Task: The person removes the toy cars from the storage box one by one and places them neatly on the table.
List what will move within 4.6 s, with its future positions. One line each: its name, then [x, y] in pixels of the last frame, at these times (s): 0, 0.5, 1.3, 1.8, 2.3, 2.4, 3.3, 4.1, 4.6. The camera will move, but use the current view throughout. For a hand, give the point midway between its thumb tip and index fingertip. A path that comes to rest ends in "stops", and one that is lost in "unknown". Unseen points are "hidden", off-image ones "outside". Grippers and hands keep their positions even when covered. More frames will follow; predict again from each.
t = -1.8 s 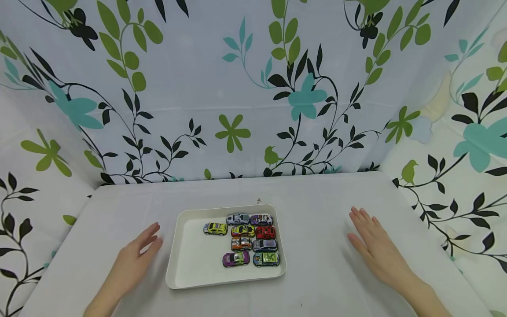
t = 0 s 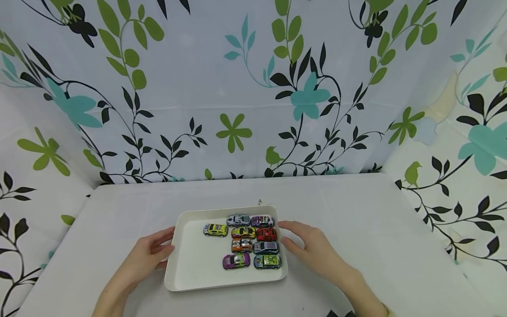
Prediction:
lime green and blue-gray toy car: [267, 262] [267, 262] [267, 262] [267, 261] [268, 262] [268, 262] [266, 255] [277, 239] [288, 226]
right hand: [275, 231] [265, 249] [262, 257] [262, 260] [263, 259] [263, 259] [262, 255] [272, 239] [284, 226]

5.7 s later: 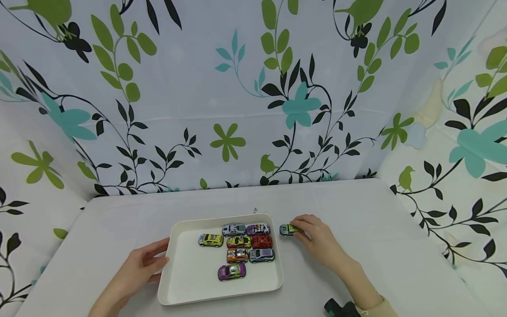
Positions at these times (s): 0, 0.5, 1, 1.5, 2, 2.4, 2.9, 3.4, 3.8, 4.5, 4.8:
right hand: [288, 229] [288, 228] [286, 224] [286, 225] [286, 224] [289, 224] [291, 220] [279, 222] [271, 228] [260, 241] [258, 245]

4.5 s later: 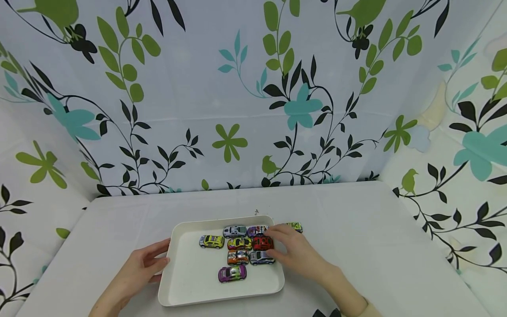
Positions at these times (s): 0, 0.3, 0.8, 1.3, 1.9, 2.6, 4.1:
right hand: [261, 242] [259, 246] [257, 254] stops

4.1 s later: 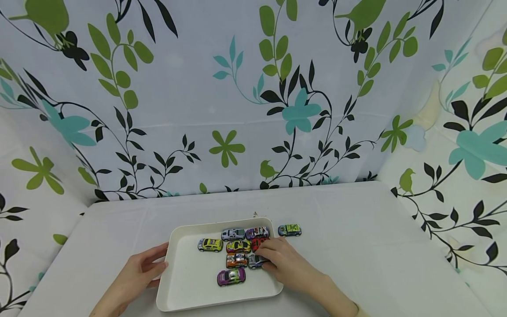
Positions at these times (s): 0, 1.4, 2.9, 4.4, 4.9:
silver toy car with dark windows: [260, 261] [264, 253] [282, 239] [293, 245] [293, 244]
right hand: [255, 260] [259, 253] [276, 238] [288, 243] [288, 242]

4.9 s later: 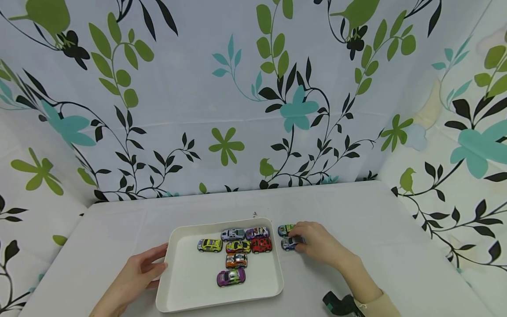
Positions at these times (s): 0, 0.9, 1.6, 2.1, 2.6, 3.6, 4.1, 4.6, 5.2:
right hand: [288, 241] [289, 240] [288, 239] [284, 236] [277, 234] [262, 240] [255, 244] stops

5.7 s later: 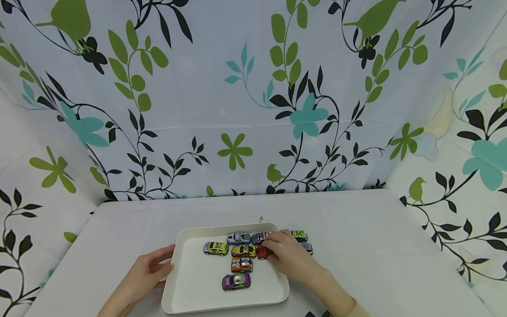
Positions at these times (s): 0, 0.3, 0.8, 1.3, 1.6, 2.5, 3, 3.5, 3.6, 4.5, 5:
red toy car: [267, 252] [267, 252] [267, 252] [268, 248] [271, 244] [282, 242] [291, 249] [299, 254] [299, 254] [303, 263] [303, 263]
right hand: [261, 251] [261, 251] [260, 252] [261, 248] [265, 243] [276, 242] [286, 249] [294, 255] [295, 255] [298, 263] [298, 262]

